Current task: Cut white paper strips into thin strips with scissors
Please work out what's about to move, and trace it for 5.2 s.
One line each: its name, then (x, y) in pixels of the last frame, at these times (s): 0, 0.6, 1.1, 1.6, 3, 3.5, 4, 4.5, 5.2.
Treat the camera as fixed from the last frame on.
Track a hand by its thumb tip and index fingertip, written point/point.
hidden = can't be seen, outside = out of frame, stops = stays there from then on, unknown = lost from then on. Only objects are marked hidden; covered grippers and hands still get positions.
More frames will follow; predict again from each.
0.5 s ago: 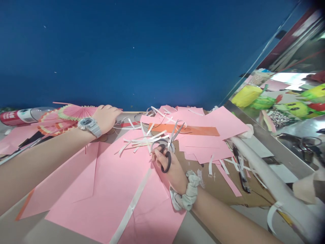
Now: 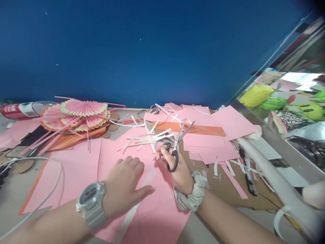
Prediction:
black-handled scissors: (175, 146) (167, 155) (180, 142) (185, 135) (172, 138) (161, 155) (149, 172) stops
long white paper strip: (133, 209) (137, 197) (155, 163) (160, 163) (143, 147) (128, 140) (125, 142) stops
left hand: (155, 187)/(142, 179) (154, 171)/(147, 182) (152, 173)/(144, 183) (150, 181)/(146, 190) (144, 167)/(146, 178) (135, 156)/(136, 164) (136, 160)/(140, 166) (136, 158)/(137, 168) (131, 153)/(134, 162)
right hand: (162, 148)/(158, 154) (151, 160)/(156, 165) (164, 143)/(168, 154) (174, 132)/(178, 143) (170, 137)/(157, 148) unknown

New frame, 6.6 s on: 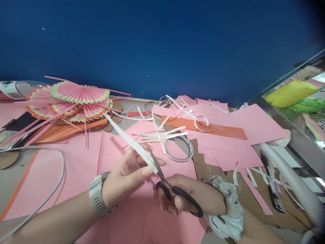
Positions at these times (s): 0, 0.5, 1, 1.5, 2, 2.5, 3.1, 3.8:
black-handled scissors: (167, 185) (168, 192) (168, 191) (168, 190) (169, 190) (168, 189) (168, 190) (167, 187)
long white paper strip: (132, 143) (130, 148) (130, 146) (128, 145) (126, 145) (126, 142) stops
left hand: (152, 165)/(151, 153) (160, 179)/(161, 171) (160, 176)/(164, 167) (160, 178)/(164, 166) (160, 177)/(161, 167) (159, 175)/(160, 168) (159, 175)/(159, 170) (147, 160)/(154, 157)
right hand: (170, 202)/(165, 211) (166, 219)/(166, 214) (167, 217)/(168, 218) (182, 212)/(169, 219) (179, 211)/(170, 218) (178, 215)/(171, 219) (173, 220)/(168, 221) (172, 210)/(171, 216)

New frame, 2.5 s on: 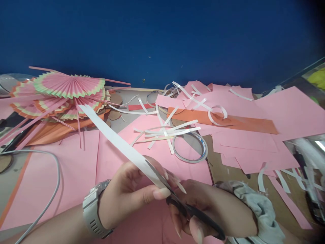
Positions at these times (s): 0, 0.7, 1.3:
left hand: (168, 191)/(169, 183) (168, 191)/(167, 186) (151, 171)/(159, 166)
right hand: outside/(183, 236) outside/(178, 235) (185, 235)/(182, 231)

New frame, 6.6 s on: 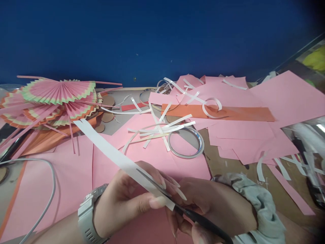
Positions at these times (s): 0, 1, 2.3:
long white paper strip: (124, 163) (118, 159) (115, 157)
left hand: (165, 202)/(166, 190) (162, 198)/(165, 185) (159, 192)/(161, 178)

